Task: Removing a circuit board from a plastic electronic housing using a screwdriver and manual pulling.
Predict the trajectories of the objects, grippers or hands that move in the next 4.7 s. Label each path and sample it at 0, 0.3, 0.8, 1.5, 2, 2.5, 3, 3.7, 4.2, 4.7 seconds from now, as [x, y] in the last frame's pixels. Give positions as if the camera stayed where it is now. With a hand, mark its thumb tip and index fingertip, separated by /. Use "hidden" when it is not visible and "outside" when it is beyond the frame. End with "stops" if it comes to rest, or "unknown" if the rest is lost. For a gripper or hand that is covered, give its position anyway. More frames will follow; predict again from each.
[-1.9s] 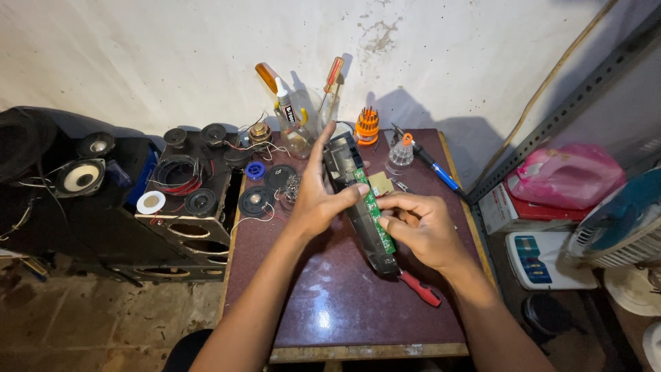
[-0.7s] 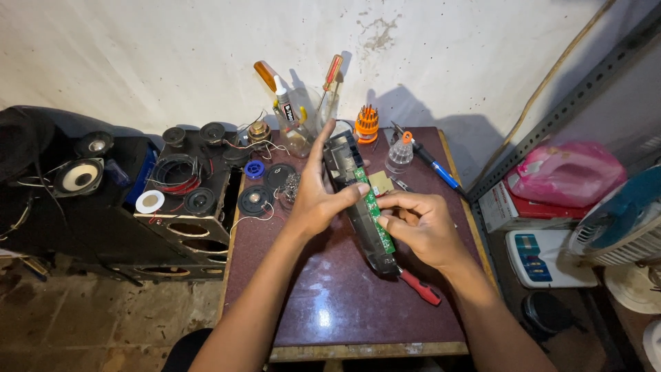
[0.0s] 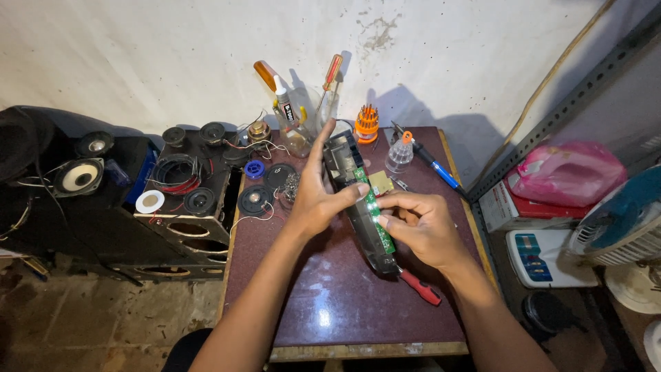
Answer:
right hand: [381, 222]/[373, 205] [380, 222]/[371, 207] [381, 222]/[371, 206] [379, 222]/[371, 205] [379, 222]/[371, 206] [380, 223]/[372, 206] [378, 222]/[370, 205] [381, 221]/[372, 205] [386, 211]/[373, 208] [390, 206]/[374, 207]

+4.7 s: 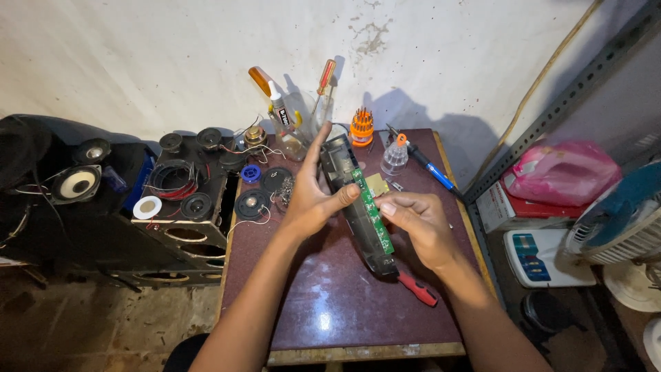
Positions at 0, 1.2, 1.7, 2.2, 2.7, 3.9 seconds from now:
right hand: [383, 207]/[368, 209] [380, 221]/[371, 210] stops

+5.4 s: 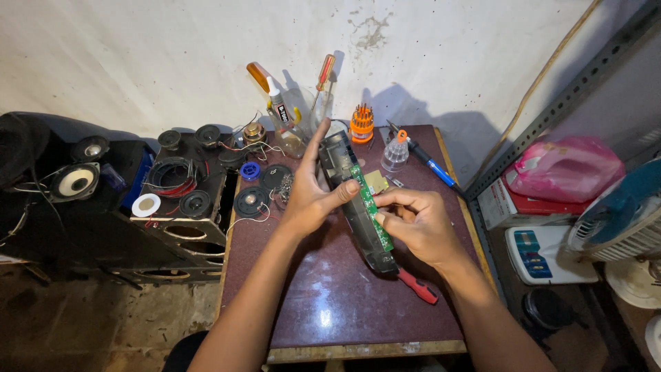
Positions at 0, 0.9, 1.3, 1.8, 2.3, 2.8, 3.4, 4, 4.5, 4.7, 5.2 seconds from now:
left hand: [357, 182]/[322, 118] [360, 185]/[324, 120] [361, 184]/[324, 118] [357, 183]/[322, 118] [358, 182]/[324, 117] [358, 186]/[325, 118] [352, 183]/[322, 118] [355, 182]/[324, 117] [347, 168]/[328, 113] [343, 169]/[325, 116] [344, 171]/[324, 118]

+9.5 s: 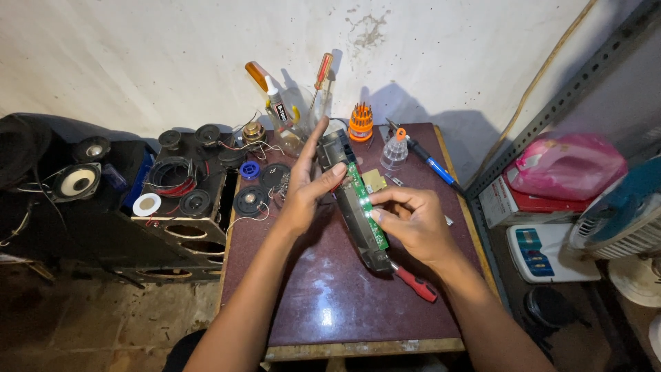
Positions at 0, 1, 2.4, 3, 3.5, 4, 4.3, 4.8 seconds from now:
black plastic speaker housing with green circuit board: [355, 202] [355, 202] [349, 162] [344, 168] [341, 167] [342, 167] [339, 162] [341, 159]
left hand: [343, 165]/[322, 116] [344, 168]/[322, 115] [268, 148]/[275, 111] [270, 148]/[272, 110] [250, 141]/[286, 111] [250, 138]/[293, 112] [250, 141]/[264, 99] [316, 170]/[259, 100]
right hand: [372, 215]/[365, 199] [376, 200]/[367, 197] [389, 203]/[408, 148] [385, 224]/[397, 168] [375, 207]/[410, 151] [378, 199]/[412, 151] [378, 220]/[402, 163] [389, 195]/[394, 151]

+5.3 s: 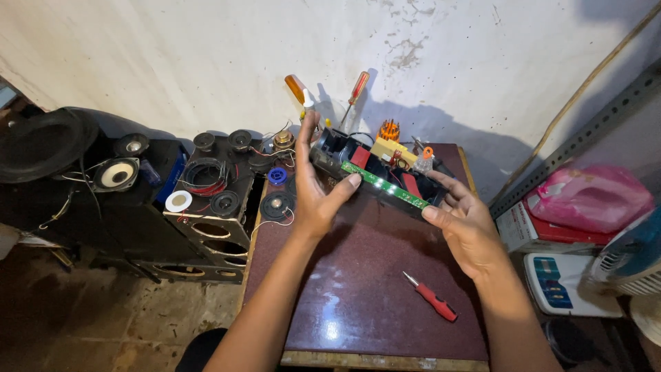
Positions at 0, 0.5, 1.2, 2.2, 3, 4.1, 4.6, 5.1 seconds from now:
black plastic speaker housing with green circuit board: [376, 173] [376, 173] [376, 173] [377, 174] [375, 187] [385, 159] [381, 158] [401, 172]
left hand: [356, 178]/[306, 111] [357, 178]/[305, 111] [344, 164]/[310, 113] [345, 163]/[312, 116] [329, 149]/[302, 110] [388, 165]/[391, 191] [388, 171]/[391, 159] [421, 189]/[398, 157]
right hand: [419, 212]/[428, 170] [418, 213]/[427, 171] [415, 216]/[426, 171] [422, 204]/[425, 170] [411, 227]/[407, 189] [410, 214]/[411, 179] [393, 228]/[411, 183] [430, 201]/[427, 187]

